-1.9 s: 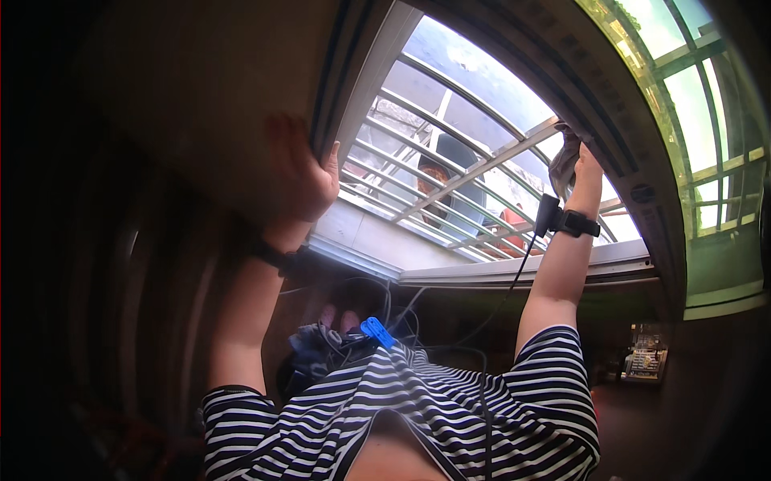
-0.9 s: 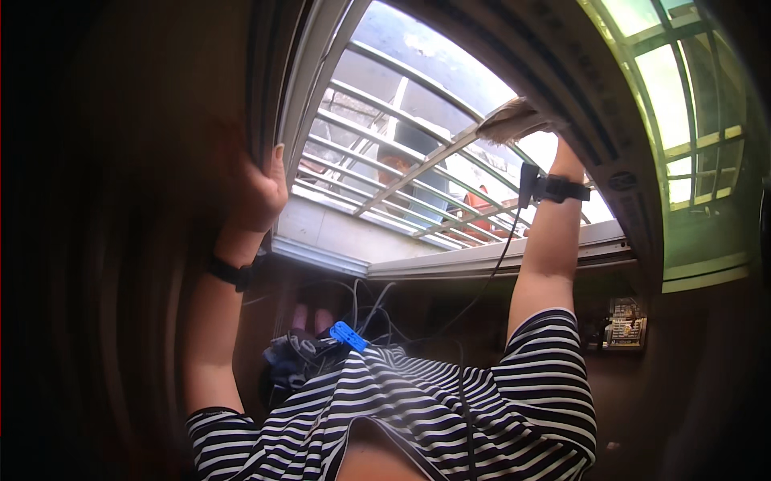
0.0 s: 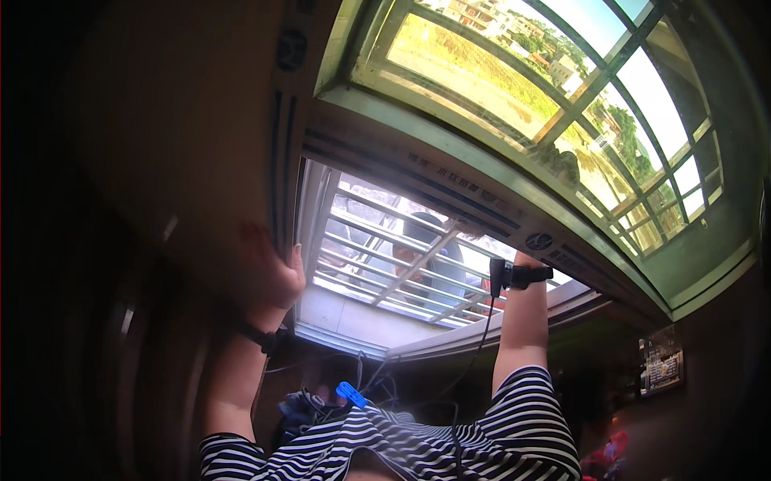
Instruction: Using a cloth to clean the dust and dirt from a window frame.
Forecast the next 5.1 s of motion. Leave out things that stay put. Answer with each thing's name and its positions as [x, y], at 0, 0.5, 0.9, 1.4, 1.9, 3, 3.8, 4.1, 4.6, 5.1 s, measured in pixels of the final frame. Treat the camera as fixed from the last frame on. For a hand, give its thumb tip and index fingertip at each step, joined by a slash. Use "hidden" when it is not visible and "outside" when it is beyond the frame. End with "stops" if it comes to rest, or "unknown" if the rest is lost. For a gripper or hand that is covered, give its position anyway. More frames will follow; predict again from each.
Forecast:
gray cleaning cloth: [557, 166] [445, 248] [451, 258] [454, 247] [475, 252] [450, 230] [446, 250] [420, 263] [418, 256] [430, 276]
right hand: [531, 216]/[540, 209] [478, 227]/[487, 218] [470, 220]/[477, 211] [483, 223]/[498, 214] [494, 220]/[500, 221] [448, 240]/[449, 244] [451, 253]/[452, 245] [426, 265]/[429, 264] [421, 261]/[421, 264] [442, 270]/[438, 272]

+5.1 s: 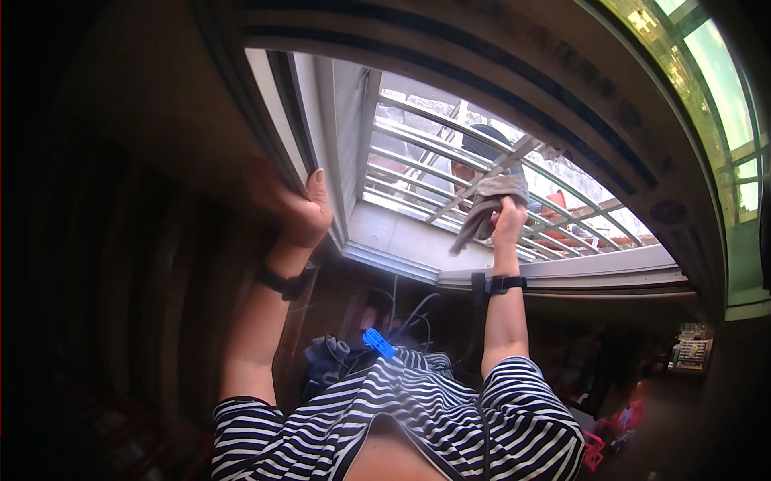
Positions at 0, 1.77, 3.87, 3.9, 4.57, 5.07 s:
gray cleaning cloth: [492, 201] [540, 190] [467, 178] [468, 178] [464, 179] [417, 236]
left hand: [319, 171]/[266, 162] [314, 168]/[257, 161] [318, 165]/[261, 159] [316, 165]/[260, 158] [279, 160]/[240, 157] [296, 148]/[265, 141]
right hand: [505, 195]/[501, 197] [551, 187]/[544, 184] [469, 186]/[474, 185] [469, 186]/[473, 185] [462, 182]/[469, 183] [419, 241]/[422, 242]

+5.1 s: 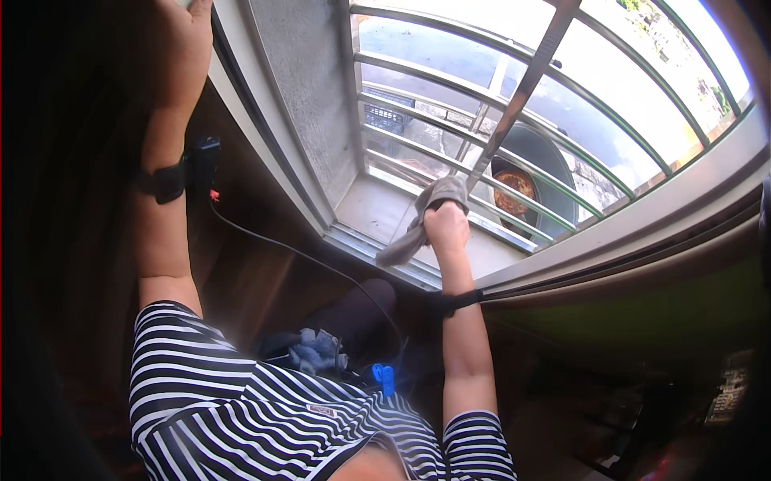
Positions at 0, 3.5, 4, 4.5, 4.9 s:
gray cleaning cloth: [435, 203] [448, 211] [406, 160] [460, 203] [480, 192]
right hand: [437, 211]/[442, 214] [467, 211]/[466, 204] [404, 166]/[405, 162] [458, 196]/[459, 196] [483, 204]/[477, 193]

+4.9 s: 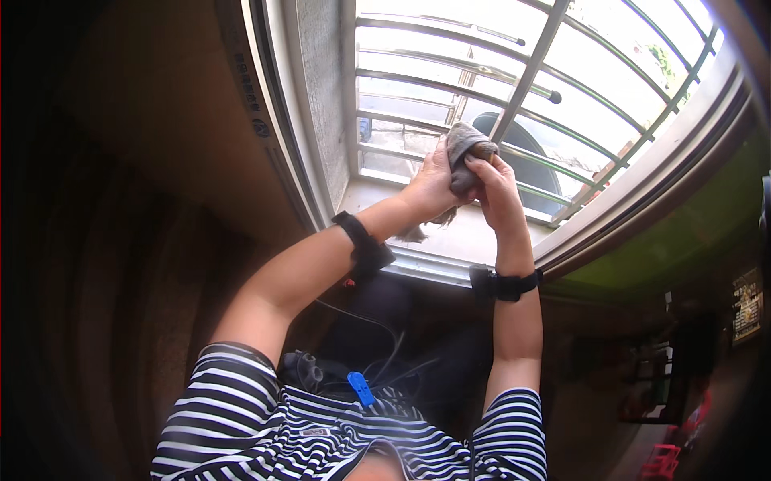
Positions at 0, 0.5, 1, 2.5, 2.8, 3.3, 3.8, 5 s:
gray cleaning cloth: [465, 154] [478, 90] [449, 85] [445, 158] [480, 203] [524, 103] [504, 150] [454, 204]
left hand: [465, 190]/[450, 146] [502, 103]/[472, 77] [454, 92]/[463, 65] [452, 180]/[444, 164] [480, 182]/[473, 175] [532, 72]/[535, 61] [504, 113]/[508, 110] [463, 207]/[467, 203]
right hand: [470, 162]/[462, 155] [477, 263]/[476, 256] [476, 264]/[474, 259] stops

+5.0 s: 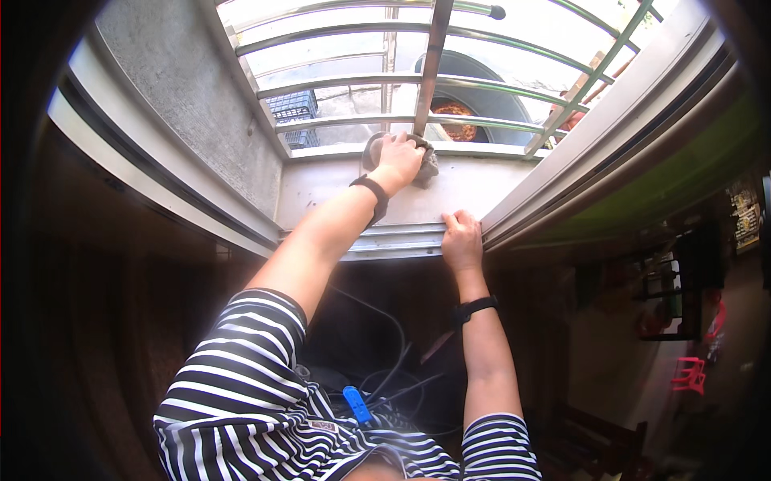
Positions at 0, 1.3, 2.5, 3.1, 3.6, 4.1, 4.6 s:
gray cleaning cloth: [404, 159] [345, 172] [444, 158] [384, 169] [440, 174] [386, 194] [333, 225]
left hand: [415, 160]/[419, 155] [374, 169]/[370, 168] [463, 184]/[478, 171] [392, 171]/[395, 168] [479, 207]/[480, 203] [378, 208]/[382, 205] [332, 180]/[332, 150]

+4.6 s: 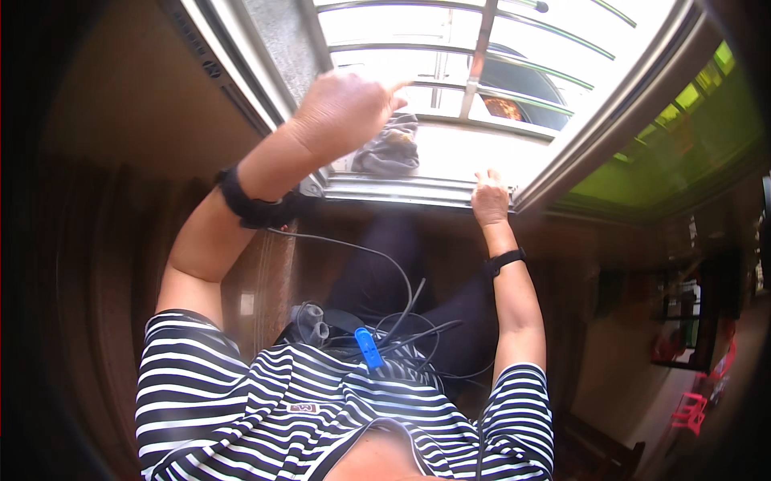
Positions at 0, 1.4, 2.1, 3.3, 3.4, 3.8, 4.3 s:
gray cleaning cloth: [389, 148] [377, 134] [372, 130] [377, 122] [372, 130] [361, 134] [387, 110]
left hand: [396, 107]/[397, 87] [252, 67]/[269, 52] [257, 70]/[274, 57] [259, 74]/[269, 65] [254, 77]/[266, 66] [256, 75]/[267, 65] [250, 70]/[265, 61]
right hand: [476, 186]/[473, 176] [370, 155]/[372, 150] [358, 154]/[351, 151] [337, 129]/[335, 122] [341, 141]/[337, 136] [339, 164]/[335, 165] [386, 136]/[389, 133]

